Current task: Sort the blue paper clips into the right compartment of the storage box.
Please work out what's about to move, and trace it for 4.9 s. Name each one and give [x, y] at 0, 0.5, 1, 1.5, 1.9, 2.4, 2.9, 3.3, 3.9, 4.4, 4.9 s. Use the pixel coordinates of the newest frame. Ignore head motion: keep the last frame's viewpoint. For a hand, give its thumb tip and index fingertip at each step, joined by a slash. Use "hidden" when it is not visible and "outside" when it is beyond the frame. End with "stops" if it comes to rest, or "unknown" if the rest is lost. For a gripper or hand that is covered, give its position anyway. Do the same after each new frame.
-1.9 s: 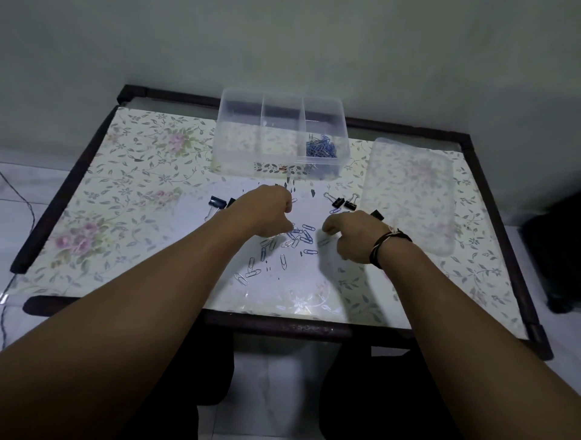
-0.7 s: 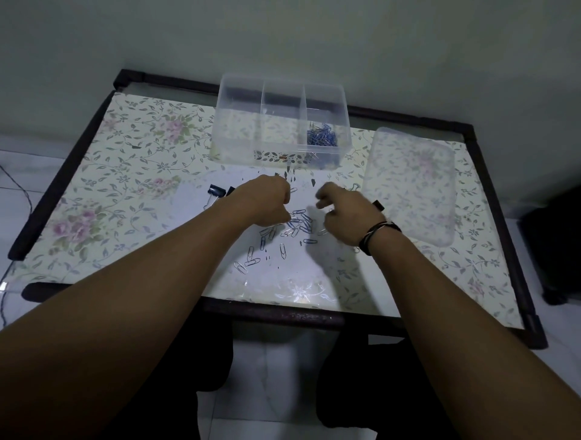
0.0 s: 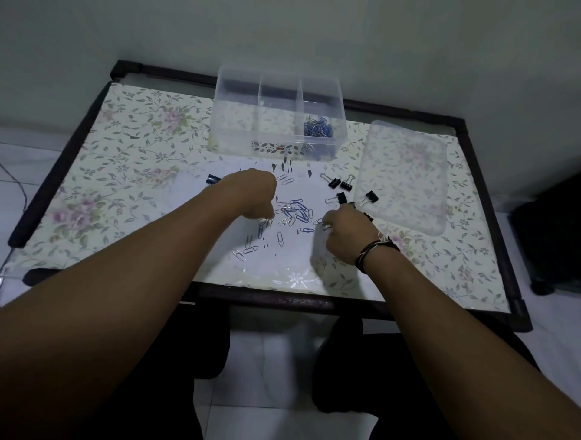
bunch of blue paper clips: [290, 216] [287, 212] [286, 216] [284, 212] [290, 211] [287, 214] [287, 214] [285, 220] [287, 225] [283, 233] [283, 233]
left hand: [271, 213]/[263, 203] [243, 266]/[236, 252] [268, 238]/[273, 203] [277, 211]/[274, 207] [278, 200]/[276, 203] [320, 110]/[309, 105] [278, 209]/[276, 192] [276, 223]/[271, 213] [280, 215]/[273, 213] [316, 105]/[309, 108] [273, 198]/[270, 190]
right hand: [338, 235]/[335, 233] [306, 227]/[308, 224] [281, 236]/[294, 206] [294, 212]/[288, 211] [306, 203]/[301, 202] [335, 116]/[329, 114] [305, 209]/[292, 187] [289, 233]/[285, 217] [298, 227]/[302, 231] [329, 112]/[335, 116] [314, 185]/[294, 167]

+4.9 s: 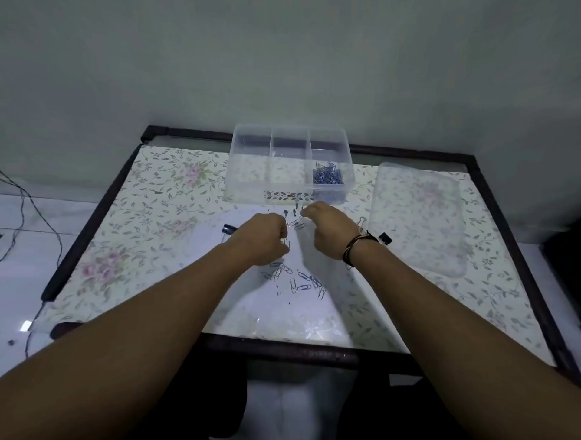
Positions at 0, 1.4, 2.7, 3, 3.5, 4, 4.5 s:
bunch of blue paper clips: [295, 279] [295, 273] [291, 277] [291, 277] [284, 275] [283, 274] [335, 163]
left hand: [285, 246]/[282, 237] [287, 282]/[279, 262] [325, 160]/[324, 153] [279, 246]/[283, 243] [272, 272]/[271, 269] [270, 272]/[272, 267] [325, 169]/[328, 169]
right hand: [325, 231]/[305, 213] [293, 295]/[304, 270] [342, 155]/[335, 158] [322, 259]/[316, 256] [290, 279]/[290, 272] [293, 273]/[302, 278] [343, 169]/[341, 172]

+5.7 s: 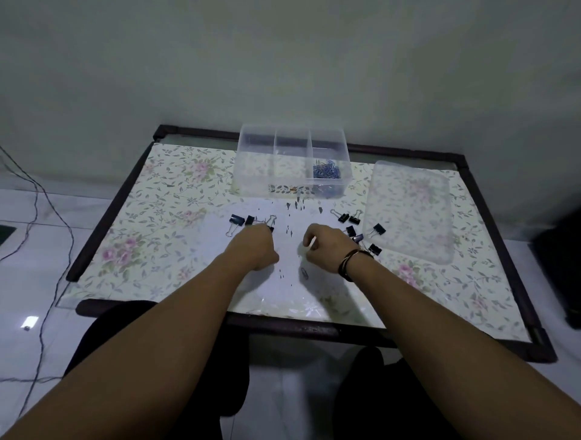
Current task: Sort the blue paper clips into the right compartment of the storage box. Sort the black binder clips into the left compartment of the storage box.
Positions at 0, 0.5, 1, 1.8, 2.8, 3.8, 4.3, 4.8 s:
bunch of blue paper clips: [304, 273] [295, 276] [322, 205] [327, 170] stops
shiny black binder clip: [237, 220] [237, 220] [237, 220] hidden hidden [271, 191] hidden hidden
black binder clip: [270, 228] [270, 228] [270, 228] [270, 228] [270, 228] [270, 228] [270, 228] [276, 215]
shiny black binder clip: [358, 239] [358, 239] hidden hidden [360, 226] [359, 224] [358, 223] hidden
black binder clip: [358, 248] [358, 248] [358, 248] hidden hidden hidden [366, 228] hidden
left hand: [268, 256]/[262, 253] [256, 249]/[254, 246] [286, 206]/[285, 205] [266, 227]/[259, 227] [251, 236]/[253, 233] [267, 200]/[272, 195] [271, 215]/[253, 218] [283, 224]/[269, 216]
right hand: [313, 252]/[308, 249] [297, 277]/[304, 276] [324, 208]/[328, 213] [352, 246]/[357, 242] [352, 233]/[349, 237] [343, 224]/[348, 229] [347, 212]/[342, 218] [351, 234]/[347, 233]

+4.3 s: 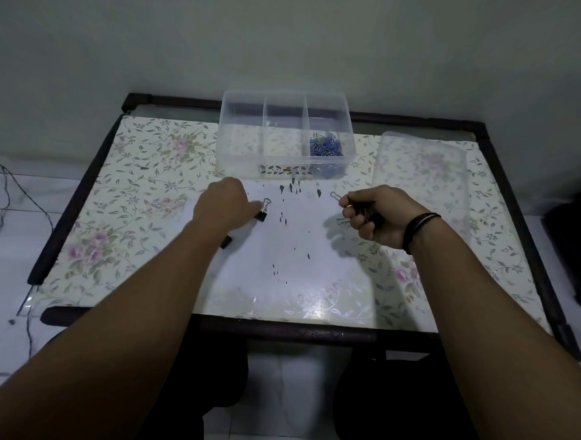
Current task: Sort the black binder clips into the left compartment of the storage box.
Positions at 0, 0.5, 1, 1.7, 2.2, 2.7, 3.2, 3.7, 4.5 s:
shiny black binder clip: hidden hidden hidden [215, 188] [225, 208] hidden hidden hidden [264, 142]
black binder clip: hidden hidden hidden [218, 189] hidden hidden hidden hidden [263, 143]
black binder clip: [261, 215] [267, 202] [277, 202] [242, 206] stops
black binder clip: [226, 241] [226, 241] [226, 241] [226, 241] [226, 241] [229, 230] [250, 219] [255, 220] [266, 135]
black binder clip: [345, 202] [345, 202] [345, 202] [345, 202] [345, 202] [345, 202] [343, 202] [340, 194] [309, 141]
black binder clip: hidden [355, 218] [357, 216] [360, 212] hidden hidden hidden [351, 200] [310, 141]
shiny black binder clip: [363, 210] hidden hidden [366, 216] hidden hidden hidden [354, 203] [311, 141]
black binder clip: [372, 217] hidden hidden [370, 221] hidden hidden hidden [355, 205] [307, 146]
left hand: [261, 202]/[241, 206] [275, 213]/[259, 204] [278, 199]/[270, 199] [231, 174]/[229, 171] [230, 243]/[220, 228] [236, 247]/[226, 237] [255, 239]/[234, 222] [254, 229]/[242, 224] [265, 135]/[266, 129]
right hand: [350, 198]/[345, 205] [354, 222]/[350, 220] [348, 231]/[357, 236] [338, 198]/[353, 205] [339, 217]/[336, 212] [377, 195]/[380, 200] [341, 209]/[350, 214] [335, 173]/[325, 193] [304, 111]/[297, 125]

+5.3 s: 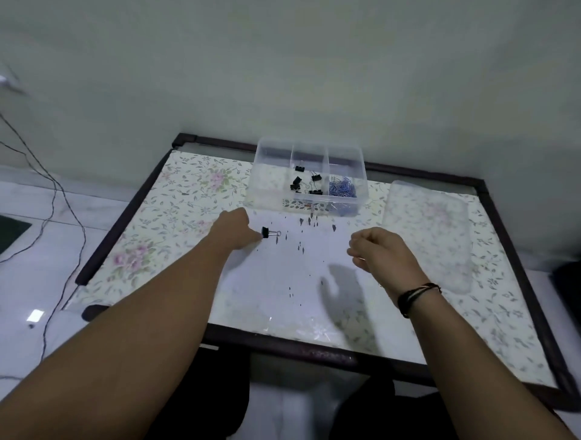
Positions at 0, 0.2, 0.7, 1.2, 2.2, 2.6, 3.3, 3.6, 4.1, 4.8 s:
black binder clip: [266, 232] [266, 232] [260, 220] [266, 222] [276, 225] [282, 224] [302, 224] [296, 221] [298, 170] hidden
black binder clip: [369, 238] [369, 238] [369, 238] [369, 238] [357, 232] [368, 222] [355, 204] [350, 197] [341, 185] hidden
black binder clip: [389, 273] [389, 273] [389, 273] [389, 273] [389, 273] [389, 273] [394, 276] [372, 281] [344, 187] hidden
black binder clip: hidden hidden [392, 249] [392, 234] [377, 228] [370, 226] [356, 206] [350, 198] [341, 185] hidden
left hand: [257, 239]/[247, 231] [251, 239]/[248, 234] [261, 218]/[268, 216] [284, 232]/[265, 228] [284, 223]/[286, 224] [291, 222]/[298, 219] [312, 213]/[314, 218] [308, 210]/[310, 212] [298, 142]/[301, 153] [254, 187]/[254, 187]
right hand: [353, 244]/[358, 254] [382, 234]/[380, 238] [392, 254]/[390, 241] [386, 228]/[388, 228] [356, 233]/[370, 239] [381, 213]/[355, 207] [395, 280]/[396, 273] [371, 290]/[388, 290] [343, 170]/[340, 172] [362, 195]/[365, 200]

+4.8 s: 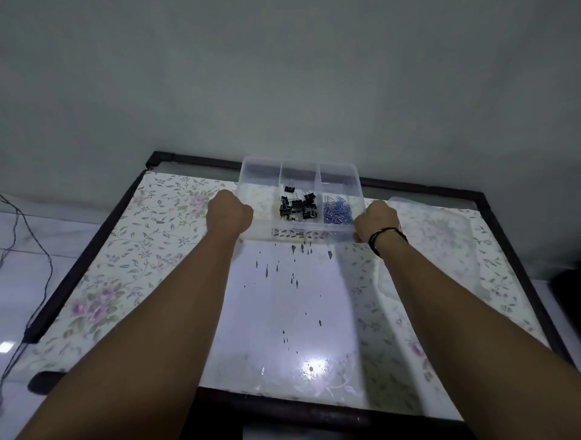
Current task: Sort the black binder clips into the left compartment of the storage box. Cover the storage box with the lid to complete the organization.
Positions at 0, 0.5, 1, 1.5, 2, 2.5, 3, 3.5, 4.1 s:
clear compartment storage box: [300, 201] [309, 266] [309, 269] [309, 269] [309, 269] [309, 269] [309, 269] [309, 270] [315, 217]
translucent plastic lid: [431, 247] [431, 247] [431, 247] [438, 258] [368, 207] [307, 244] [304, 250] [304, 252] [311, 204]
left hand: [238, 213]/[239, 214] [229, 281]/[231, 280] [398, 254]/[390, 238] [416, 263]/[411, 255] [285, 161]/[293, 194] [238, 244]/[231, 248] [237, 242]/[225, 228] [256, 229]/[233, 205] [243, 223]/[254, 220]
right hand: [360, 219]/[364, 225] [386, 300]/[386, 309] [470, 303]/[492, 303] [500, 295]/[513, 304] [466, 239]/[456, 238] [386, 244]/[382, 239] [385, 247]/[386, 231] [376, 247]/[384, 223] [386, 228]/[376, 227]

